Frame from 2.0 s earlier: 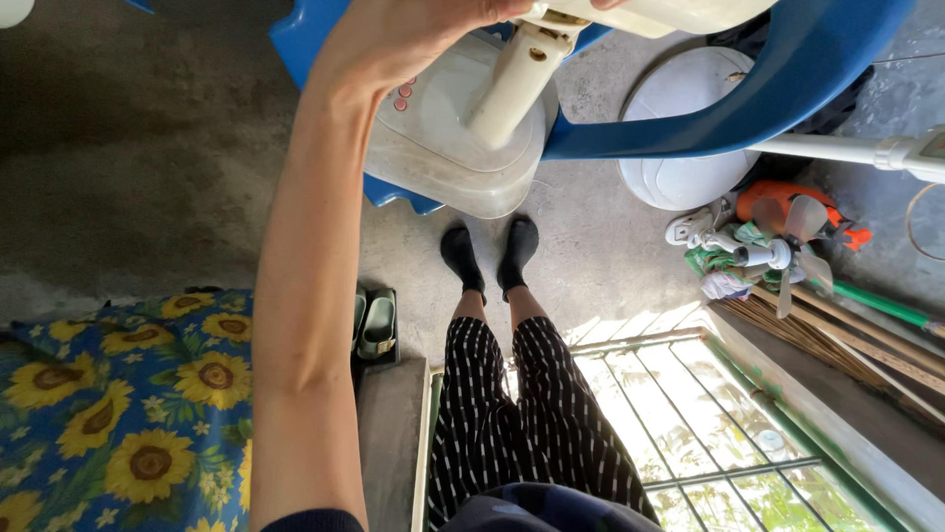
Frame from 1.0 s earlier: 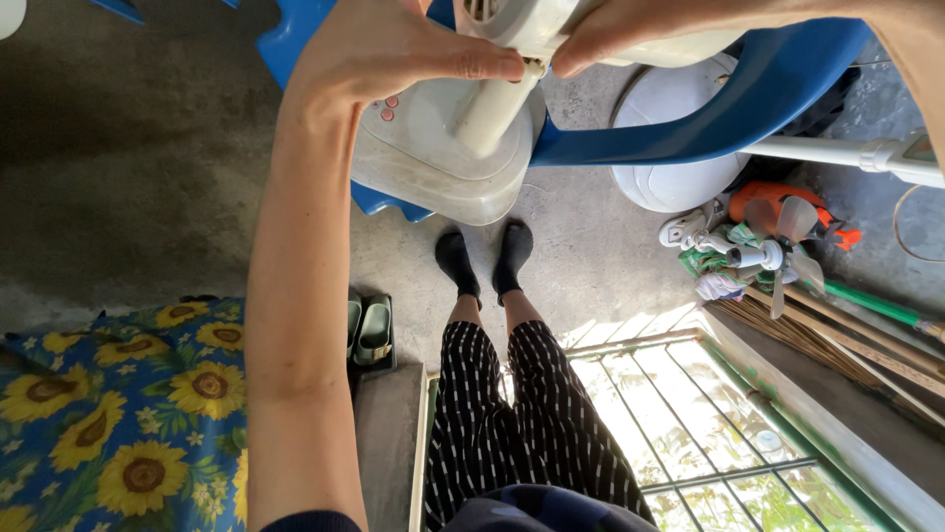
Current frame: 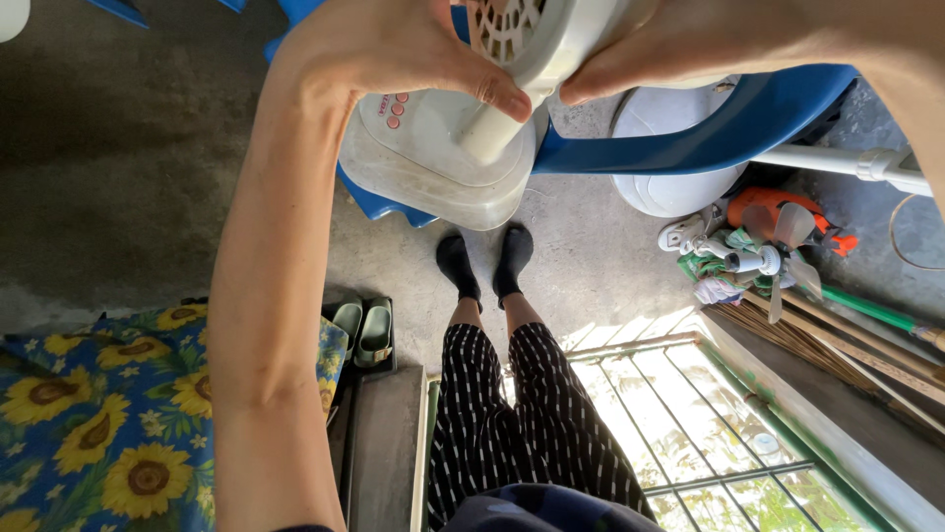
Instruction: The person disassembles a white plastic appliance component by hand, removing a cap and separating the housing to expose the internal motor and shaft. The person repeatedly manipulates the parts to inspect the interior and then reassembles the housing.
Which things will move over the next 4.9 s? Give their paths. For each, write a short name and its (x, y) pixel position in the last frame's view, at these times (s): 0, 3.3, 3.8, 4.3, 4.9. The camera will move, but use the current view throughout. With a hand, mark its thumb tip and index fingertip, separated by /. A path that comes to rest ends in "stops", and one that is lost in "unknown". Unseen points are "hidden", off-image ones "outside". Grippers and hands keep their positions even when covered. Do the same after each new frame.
white table fan body with motor housing: (499, 124) hidden (525, 110) (542, 109) (539, 122)
round white vented motor cap: (524, 30) hidden hidden hidden (504, 60)

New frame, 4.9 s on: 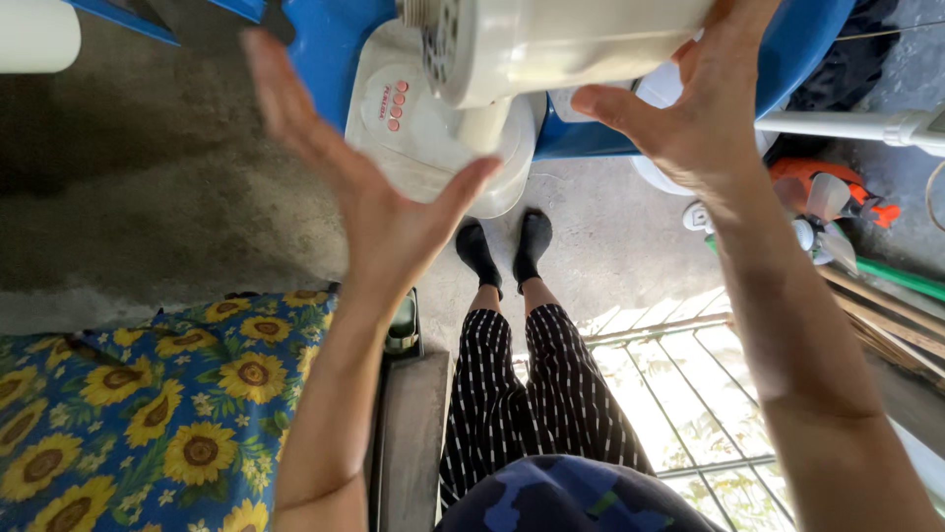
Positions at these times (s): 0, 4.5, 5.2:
white table fan body with motor housing: (495, 103) (484, 68) (484, 75)
round white vented motor cap: (455, 47) hidden outside
left hand: (482, 165)/(302, 43) (479, 2)/(487, 5) (492, 33)/outside
right hand: (585, 108)/outside (641, 10)/outside outside

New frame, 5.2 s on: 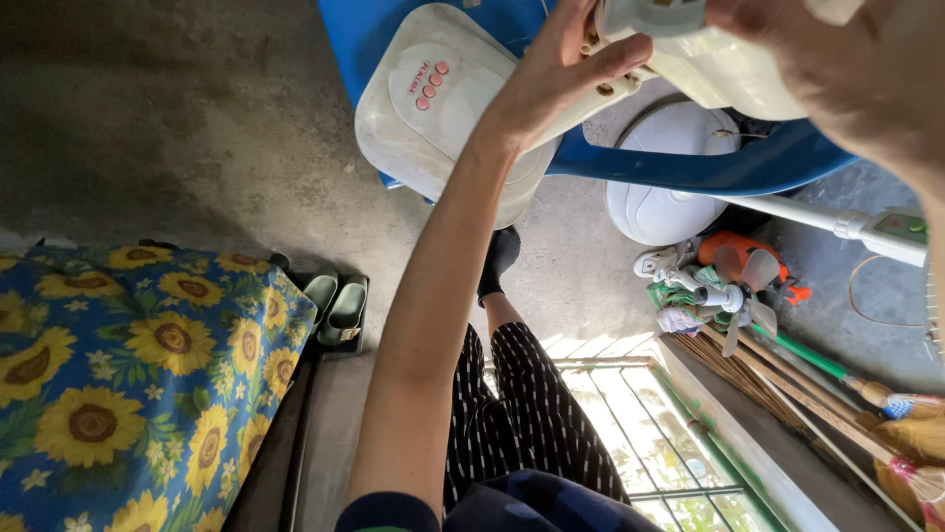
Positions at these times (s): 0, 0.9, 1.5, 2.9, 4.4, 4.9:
white table fan body with motor housing: (598, 96) (555, 106) (546, 102) (590, 93) stops
round white vented motor cap: (650, 12) (672, 7) outside (716, 10) hidden hidden
left hand: (634, 59)/outside (615, 68)/(658, 95) (621, 93)/(634, 88) (675, 56)/(666, 18) (671, 67)/(631, 31) unknown
right hand: (710, 27)/(725, 8) (702, 69)/outside (695, 72)/outside (729, 65)/(741, 23) unknown

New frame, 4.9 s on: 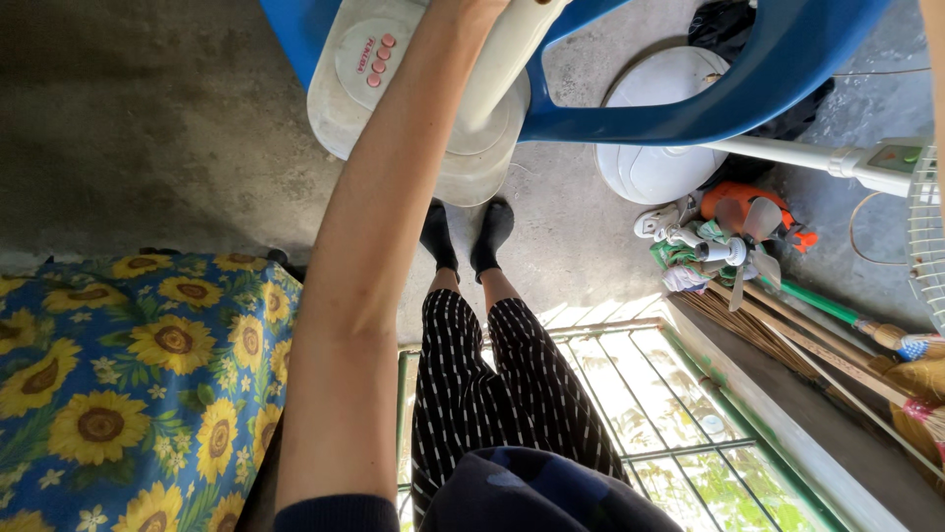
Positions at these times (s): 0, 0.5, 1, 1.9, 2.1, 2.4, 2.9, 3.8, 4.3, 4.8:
white table fan body with motor housing: (519, 41) (514, 42) (510, 43) (510, 80) (507, 77) (496, 68) (504, 57) (471, 32) (489, 29) (511, 21)

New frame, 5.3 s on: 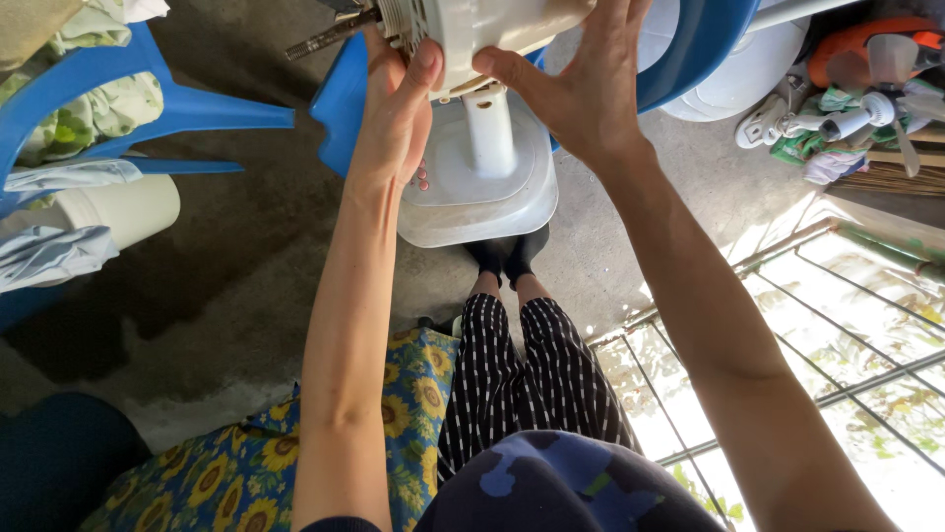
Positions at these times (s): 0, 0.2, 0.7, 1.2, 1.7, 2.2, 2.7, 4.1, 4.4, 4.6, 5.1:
white table fan body with motor housing: (487, 106) (488, 110) (485, 113) (483, 113) (477, 113) (477, 111) (478, 115) (480, 78) (479, 75) (478, 73) (489, 83)
round white vented motor cap: (418, 30) (416, 29) (414, 34) (415, 33) (414, 32) (416, 32) (427, 36) hidden hidden hidden (443, 9)
left hand: (424, 71)/outside (422, 71)/outside (416, 74)/(409, 5) (419, 64)/(437, 21) (457, 74)/(439, 28) (442, 78)/(408, 11) (436, 91)/(408, 11) (405, 13)/outside unknown

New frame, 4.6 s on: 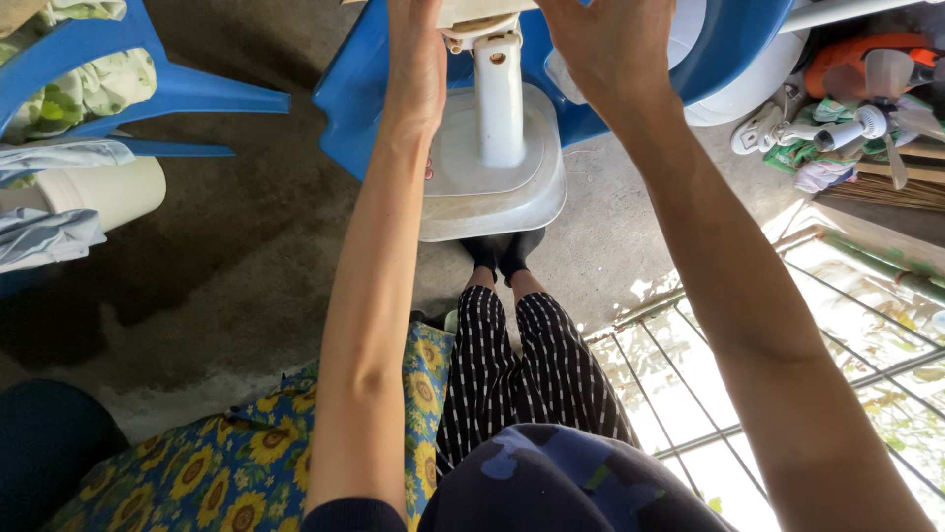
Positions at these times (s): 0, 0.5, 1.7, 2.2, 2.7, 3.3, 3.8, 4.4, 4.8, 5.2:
white table fan body with motor housing: (499, 71) (511, 82) (491, 129) (496, 124) (503, 133) (518, 129) (545, 118) (560, 106) (537, 114) (507, 122)
round white vented motor cap: hidden (470, 5) (557, 26) (546, 41) (530, 31) (502, 47) (489, 58) (470, 60) (436, 71) (348, 134)
left hand: outside (463, 43)/outside (548, 135)/(495, 48) (553, 145)/(483, 27) (539, 120)/outside (554, 142)/outside (556, 139)/(446, 15) (539, 162)/(408, 27) (503, 177)/(355, 48) (418, 212)/(305, 117)

